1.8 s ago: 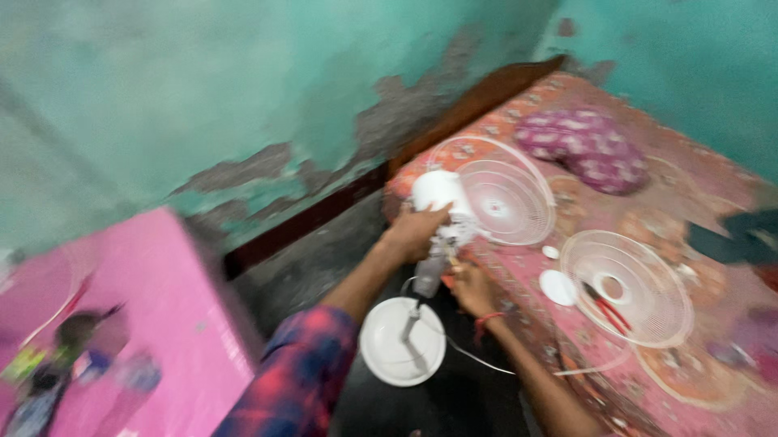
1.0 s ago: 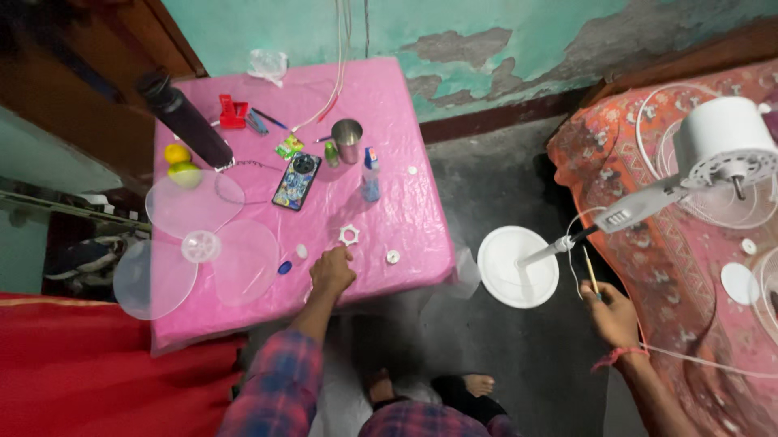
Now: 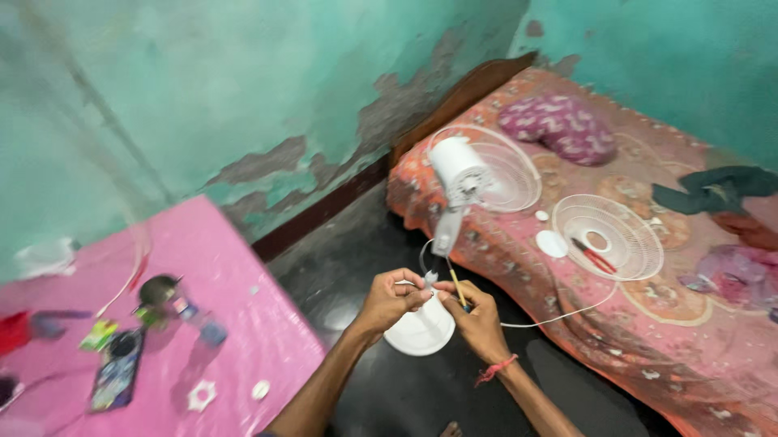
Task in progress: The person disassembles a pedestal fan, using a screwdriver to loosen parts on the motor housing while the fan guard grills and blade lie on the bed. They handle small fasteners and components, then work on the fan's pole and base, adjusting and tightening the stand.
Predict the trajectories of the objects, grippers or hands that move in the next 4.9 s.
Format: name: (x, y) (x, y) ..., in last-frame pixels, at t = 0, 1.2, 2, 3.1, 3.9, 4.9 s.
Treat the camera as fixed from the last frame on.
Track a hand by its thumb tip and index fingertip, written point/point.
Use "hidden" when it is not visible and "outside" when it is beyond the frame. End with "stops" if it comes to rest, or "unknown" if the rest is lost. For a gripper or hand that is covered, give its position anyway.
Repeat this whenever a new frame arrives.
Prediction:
white pedestal fan: (452, 218) (447, 189) (448, 160) (455, 168) stops
blue-handled screwdriver: (458, 289) (486, 199) (469, 163) (476, 168) (479, 166) (475, 174)
left hand: (429, 292)/(423, 287) (453, 159)/(465, 141) (457, 130)/(460, 115) (461, 158)/(462, 120) stops
right hand: (442, 296)/(437, 289) (471, 202)/(471, 203) (458, 158)/(460, 155) (465, 164)/(467, 167) (467, 162)/(469, 165) (469, 174)/(468, 173)

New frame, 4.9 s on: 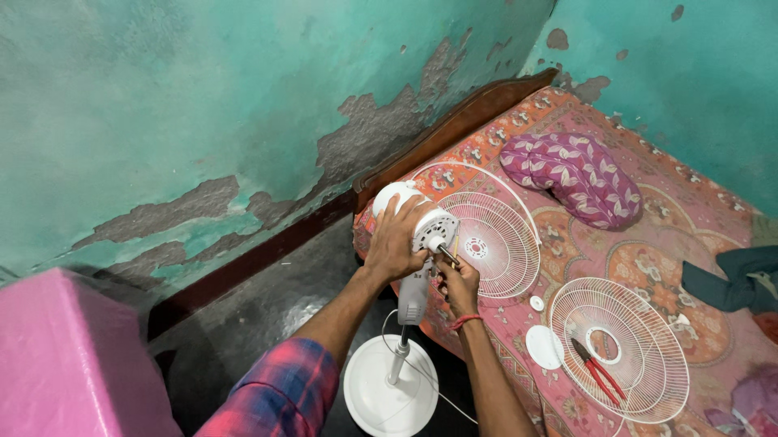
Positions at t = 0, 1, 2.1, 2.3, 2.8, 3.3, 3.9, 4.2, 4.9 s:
blue-handled screwdriver: (447, 263) (456, 282) (457, 277) (456, 276) (466, 285) (467, 284) (461, 282) (469, 289) (467, 289)
left hand: (425, 256)/(431, 204) (429, 256)/(433, 206) (432, 274)/(454, 261) stops
right hand: (439, 263)/(438, 260) (462, 286)/(458, 277) (467, 283)/(463, 282) (465, 275)/(458, 279) (477, 298)/(477, 293) (478, 295)/(479, 290) (474, 293)/(475, 297) (475, 288)/(479, 290) (471, 301)/(477, 289)

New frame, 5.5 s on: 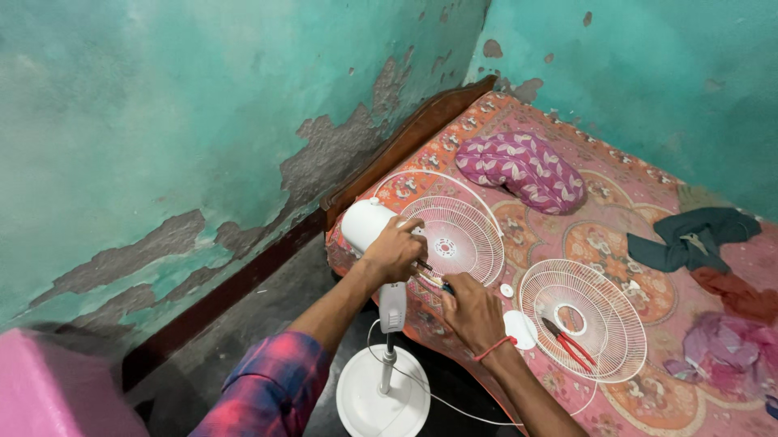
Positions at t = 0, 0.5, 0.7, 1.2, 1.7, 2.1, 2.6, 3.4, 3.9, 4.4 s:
blue-handled screwdriver: (439, 283) (438, 281) (438, 284) (440, 280) (434, 276) (434, 276) (432, 280) (438, 281) (433, 281) (423, 280)
left hand: (412, 273)/(421, 264) (413, 272)/(421, 263) (411, 273)/(419, 263) (414, 272)/(420, 264) (411, 275)/(416, 263) (410, 273)/(416, 264) (408, 274)/(418, 264) (407, 273)/(417, 264) (406, 268)/(438, 230) (370, 268)/(392, 218)
right hand: (442, 292)/(446, 278) (441, 277)/(444, 275) (445, 295)/(447, 284) (445, 283)/(448, 276) (444, 271)/(445, 280) (443, 280)/(443, 281) (440, 291)/(439, 281) (446, 289)/(443, 279) (437, 289)/(440, 289) (423, 283)/(423, 292)

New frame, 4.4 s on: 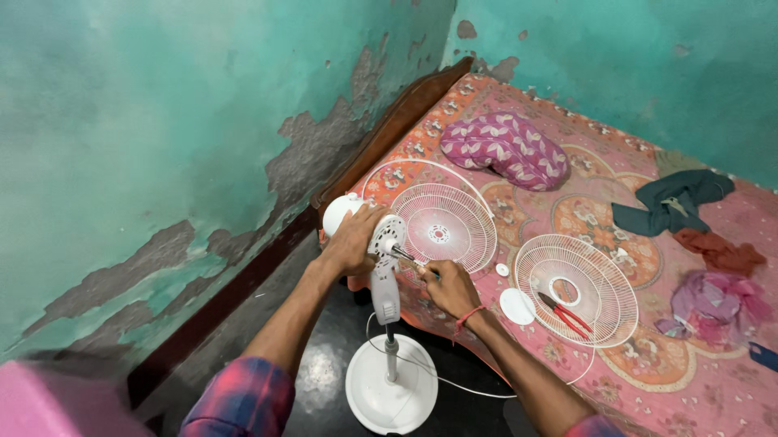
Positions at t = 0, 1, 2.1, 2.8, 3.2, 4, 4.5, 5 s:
white pedestal fan: (384, 272) (403, 331) (402, 340) (402, 340) (402, 340) (394, 333) stops
blue-handled screwdriver: (423, 268) (487, 306) outside outside outside stops
left hand: (369, 262)/(385, 210) (392, 331)/(413, 275) outside outside (355, 351)/(337, 342) (410, 286)/(359, 268) (412, 288)/(382, 259) (434, 289)/(358, 260)
right hand: (422, 271)/(423, 280) (488, 314)/(484, 315) outside (482, 399)/(471, 382) (437, 271)/(432, 263) (385, 258)/(401, 258) (401, 255)/(410, 254) (399, 356)/(385, 309)

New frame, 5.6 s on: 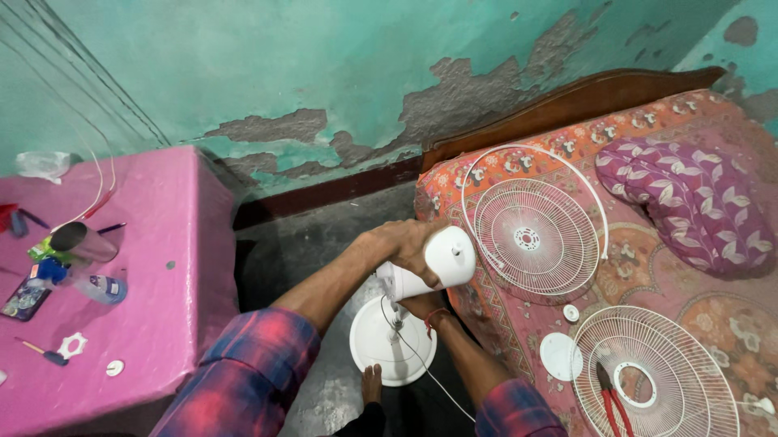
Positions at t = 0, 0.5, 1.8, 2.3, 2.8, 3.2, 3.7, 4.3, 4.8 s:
small translucent jar: outside outside outside outside outside outside (16, 378) outside outside
small blue jar lid: outside outside outside outside outside outside outside outside (10, 404)
left hand: (430, 287)/(447, 230) (435, 280)/(440, 227) (244, 298)/(251, 287) (45, 371)/(58, 356) (14, 382)/(16, 368) (34, 389)/(32, 370) (25, 386)/(25, 369) outside outside
right hand: (386, 294)/(389, 268) (438, 291)/(447, 291) (447, 278)/(451, 271) (274, 320)/(277, 335) (240, 345)/(252, 353) (265, 353)/(275, 361) (90, 395)/(102, 374) (69, 379)/(76, 370) (51, 397)/(43, 388)

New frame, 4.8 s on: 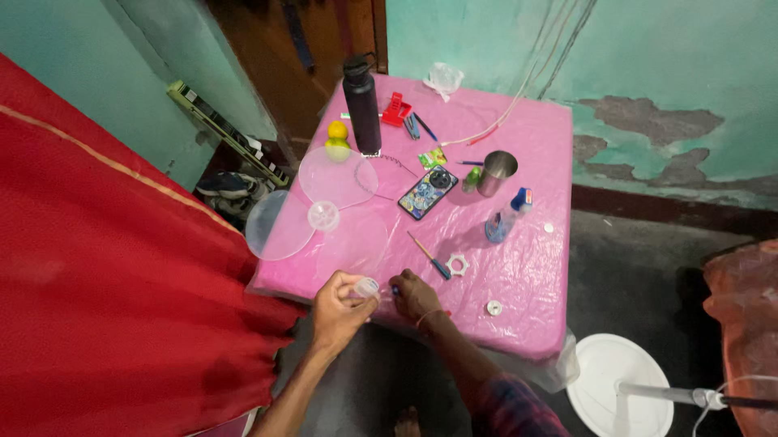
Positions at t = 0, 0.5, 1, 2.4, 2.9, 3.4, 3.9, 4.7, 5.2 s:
small translucent jar: (365, 289) (474, 302) outside (472, 306) (442, 219) stops
small blue jar lid: (396, 290) (555, 304) outside (478, 304) (445, 215) stops
white star-shaped lock nut: (457, 265) (457, 265) (457, 265) (457, 265) (457, 265) (486, 269) (725, 419) (475, 273) (468, 268)
left hand: (374, 300)/(364, 284) (481, 309)/(465, 286) outside (483, 318)/(468, 303) (458, 271)/(456, 238) (489, 287)/(493, 270) (707, 434)/(777, 411) (479, 291)/(466, 257) (467, 279)/(465, 253)
right hand: (393, 292)/(389, 281) (543, 299)/(538, 284) outside (530, 364)/(562, 330) outside (601, 421)/(612, 411) outside/(738, 423) outside/(747, 410) (695, 396)/(676, 384)

